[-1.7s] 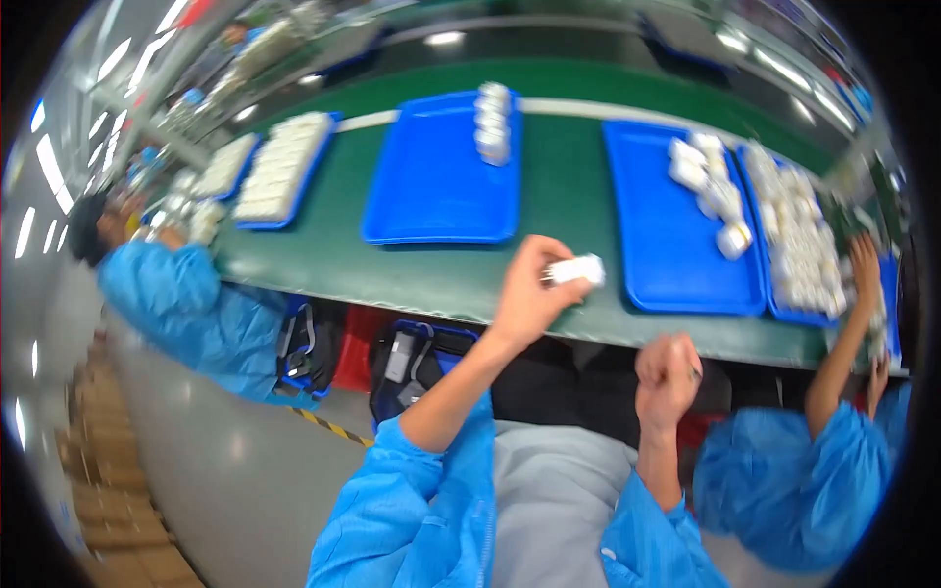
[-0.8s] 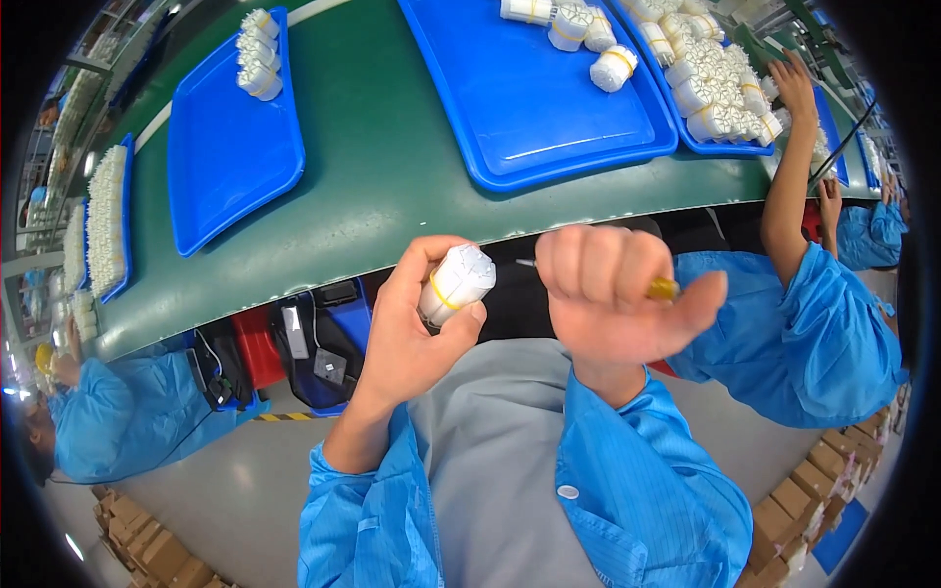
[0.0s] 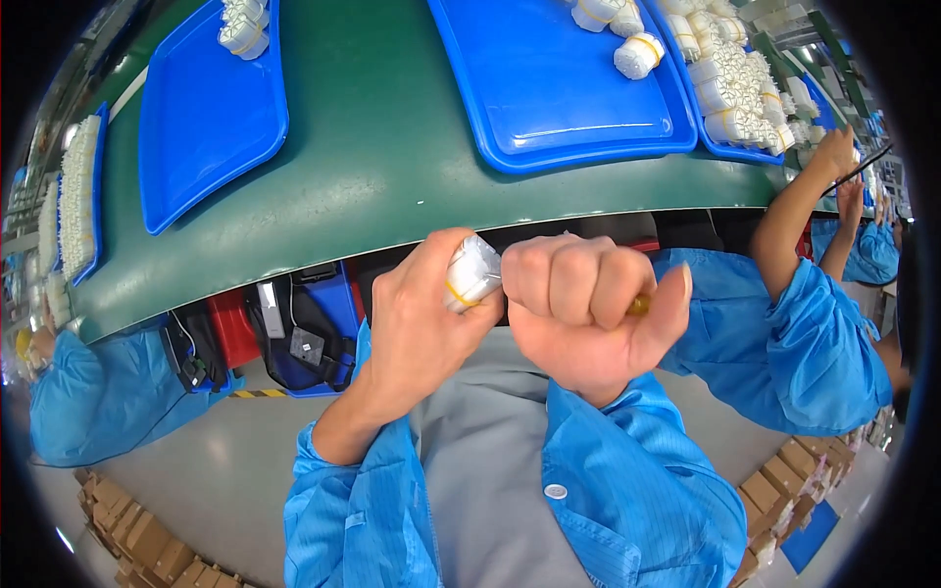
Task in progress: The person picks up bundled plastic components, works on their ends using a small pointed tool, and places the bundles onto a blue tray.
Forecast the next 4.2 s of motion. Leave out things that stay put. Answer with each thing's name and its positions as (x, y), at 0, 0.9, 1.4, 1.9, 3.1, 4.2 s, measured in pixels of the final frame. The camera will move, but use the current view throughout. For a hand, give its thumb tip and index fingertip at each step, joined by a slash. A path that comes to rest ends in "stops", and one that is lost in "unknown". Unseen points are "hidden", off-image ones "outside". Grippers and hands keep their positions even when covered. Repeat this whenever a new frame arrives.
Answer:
small pointed tool with yellow handle: (588, 294) (588, 300) (568, 260) (589, 292) stops
white component bundle with yellow band: (470, 273) (464, 288) (462, 283) (461, 288) (468, 294) (468, 293)
left hand: (490, 281)/(473, 240) (500, 305)/(490, 263) (493, 295)/(477, 257) (499, 313)/(492, 263) stops
right hand: (706, 280)/(609, 324) (703, 281)/(611, 324) (645, 193)/(595, 278) (696, 257)/(616, 316) (678, 255)/(606, 317) (678, 253)/(609, 316)

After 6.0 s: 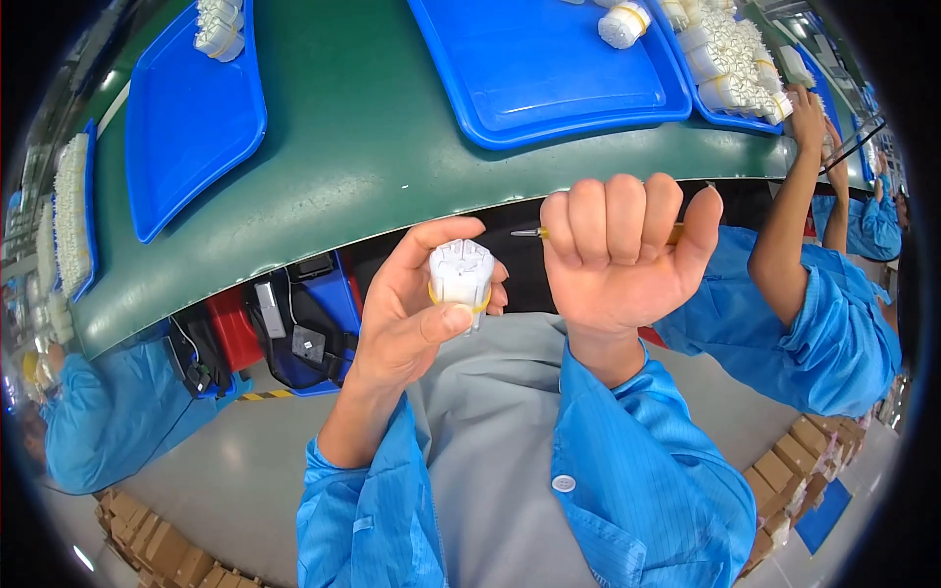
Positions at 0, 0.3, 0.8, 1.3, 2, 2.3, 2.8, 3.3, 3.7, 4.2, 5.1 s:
small pointed tool with yellow handle: (610, 234) (609, 241) (597, 236) (624, 236) (696, 27) (679, 18) (464, 246) (486, 280) (504, 308) (525, 343) (543, 362)
white component bundle with yellow band: (460, 279) (459, 284) (453, 286) (189, 84) (221, 56) stops
white component bundle with yellow band: (623, 24) (623, 24) (623, 24) (623, 24) (653, 26) (642, 24) (399, 190) (399, 237) (400, 268) (401, 300) (424, 316)
left hand: (467, 304)/(480, 225) (465, 320)/(482, 233) (441, 295)/(479, 229) (188, 84)/(158, 77) (250, 38)/(201, 13) (328, 106)/(277, 49) (422, 208)/(381, 133) (366, 253)/(331, 214) (397, 311)/(367, 247) (422, 335)/(408, 283) (451, 346)/(423, 293)
right hand: (718, 194)/(651, 257) (717, 197)/(651, 265) (705, 188)/(643, 258) (725, 194)/(662, 262) (686, 17)/(706, 23) (667, 15)/(690, 10) (437, 235)/(420, 165) (435, 327)/(397, 302) (321, 373)/(279, 314) (451, 383)/(442, 350) (681, 378)/(571, 383)

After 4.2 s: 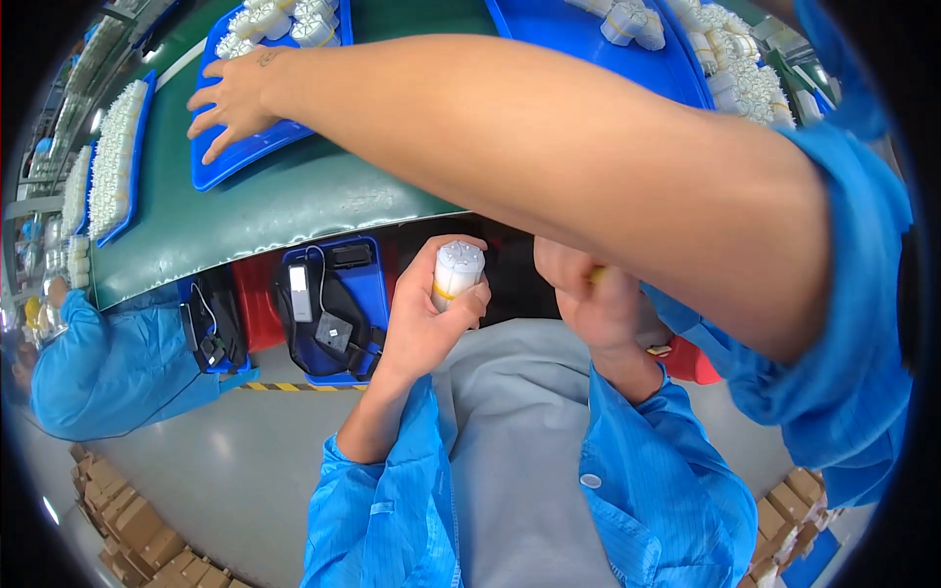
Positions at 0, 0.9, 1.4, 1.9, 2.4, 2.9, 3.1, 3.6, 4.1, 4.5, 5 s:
small pointed tool with yellow handle: (594, 273) (606, 294) (620, 283) (629, 277) (641, 279) (643, 278) (644, 278) (645, 277) (650, 290) (680, 275) (664, 298)
white component bundle with yellow band: (457, 273) (480, 286) (483, 280) (479, 274) (498, 320) (509, 303) (495, 283) (483, 257) (279, 136) (324, 38) (307, 58)
left hand: (485, 293)/(479, 245) (513, 300)/(495, 251) (466, 268)/(511, 238) (468, 281)/(510, 229) (544, 333)/(527, 272) (518, 279)/(545, 267) (495, 276)/(526, 241) (509, 274)/(486, 218) (295, 137)/(279, 107) (331, 44)/(307, 16) (149, 109)/(145, 108)
right hand: (533, 302)/(521, 284) (715, 294)/(625, 319) (722, 281)/(641, 310) (725, 275)/(650, 305) (743, 281)/(664, 309) unknown

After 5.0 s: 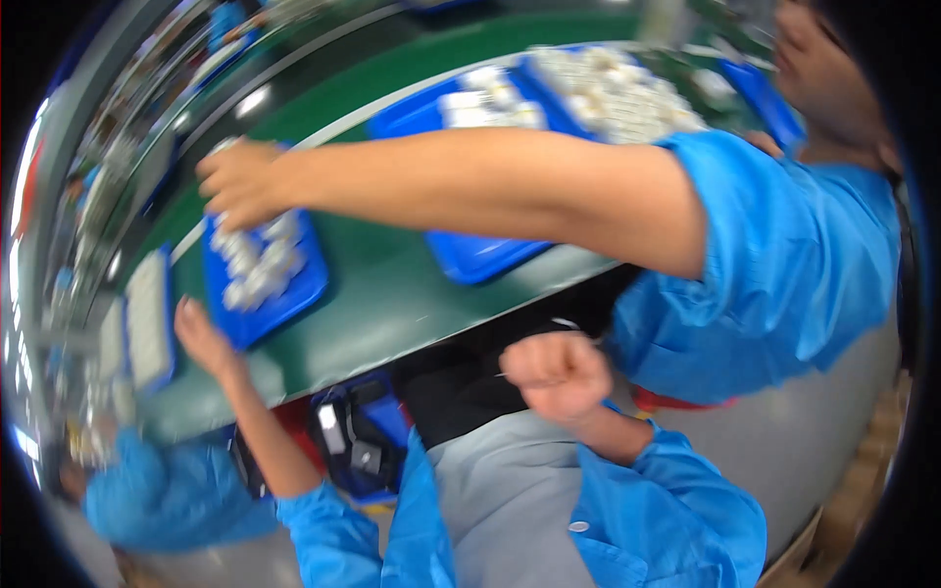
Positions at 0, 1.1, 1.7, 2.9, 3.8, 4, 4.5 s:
small pointed tool with yellow handle: (551, 375) (525, 392) (533, 387) (555, 371) (572, 365) (579, 363) (595, 349)
left hand: (196, 297)/(189, 292) (241, 259)/(230, 241) (226, 266)/(227, 253) (238, 232)/(220, 221) (261, 251)/(252, 227) (270, 234)/(259, 215) (270, 227)/(268, 207)
right hand: (584, 345)/(569, 380) (559, 362)/(550, 401) (565, 358)/(557, 395) (586, 345)/(576, 381) (601, 337)/(588, 374) (607, 333)/(594, 370) (618, 321)/(606, 358)

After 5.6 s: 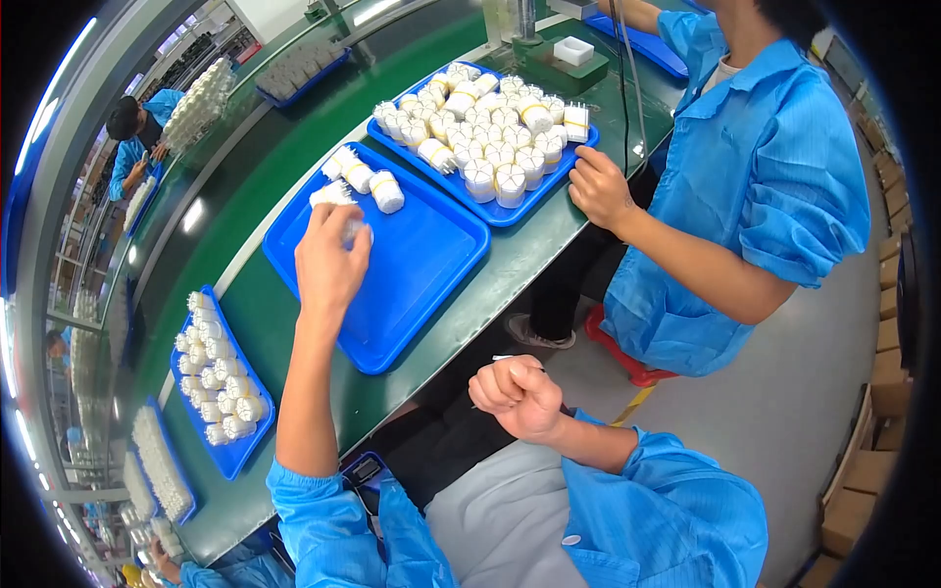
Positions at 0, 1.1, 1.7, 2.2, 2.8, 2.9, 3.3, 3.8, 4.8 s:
small pointed tool with yellow handle: (512, 390) (414, 402) (416, 443) (404, 432) (402, 443) (401, 444) (399, 429) (391, 445) (390, 449)
white component bundle with yellow band: (347, 228) (398, 420) (424, 435) (428, 431) (425, 439) (426, 437) (420, 430) (425, 439) (422, 442)
left hand: (364, 229)/(359, 216) (392, 437)/(377, 409) (412, 446)/(390, 425) (410, 439)/(386, 422) (412, 449)/(387, 431) (412, 449)/(388, 431) (403, 444)/(379, 427) (411, 449)/(387, 434) (406, 454)/(385, 437)
right hand: (517, 366)/(523, 401) (409, 377)/(405, 405) (452, 427)/(435, 450) (409, 390)/(423, 433) (420, 423)/(427, 449) (415, 425)/(426, 450) (405, 388)/(420, 430) (399, 429)/(418, 451) (395, 435)/(417, 455)

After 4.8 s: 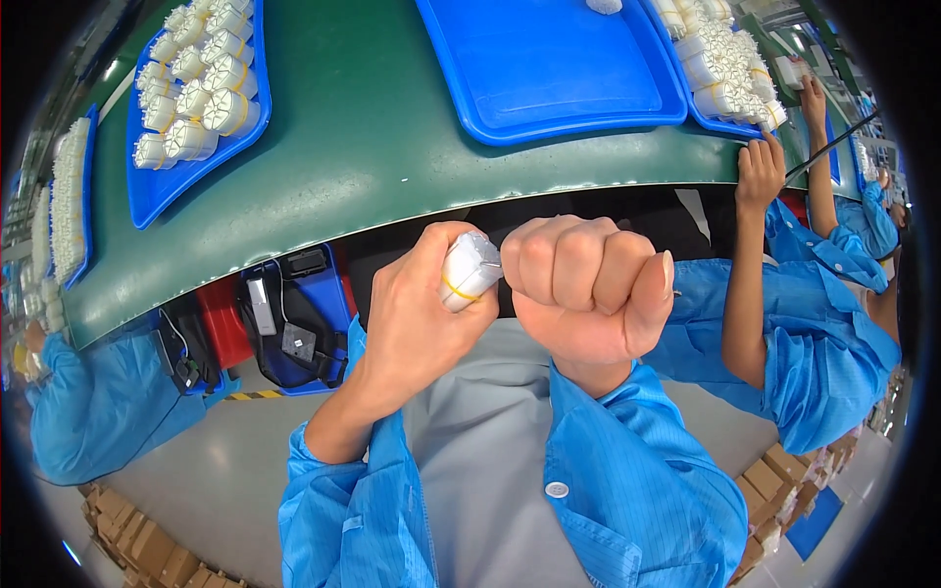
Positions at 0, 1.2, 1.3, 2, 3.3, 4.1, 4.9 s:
small pointed tool with yellow handle: (576, 273) (560, 249) (566, 248) (554, 264) (594, 277) (664, 273) hidden
white component bundle with yellow band: (469, 269) (471, 267) (469, 267) (460, 269) (91, 214) (149, 94) (149, 94)
white component bundle with yellow band: outside outside outside outside outside outside (364, 37)
left hand: (489, 281)/(476, 238) (489, 282)/(474, 234) (494, 287)/(478, 236) (475, 278)/(460, 233) (116, 209)/(95, 193) outside outside
right hand: (675, 264)/(606, 307) (639, 183)/(604, 260) (645, 182)/(609, 259) (627, 226)/(585, 288) (679, 229)/(636, 298) (722, 240)/(676, 289) unknown

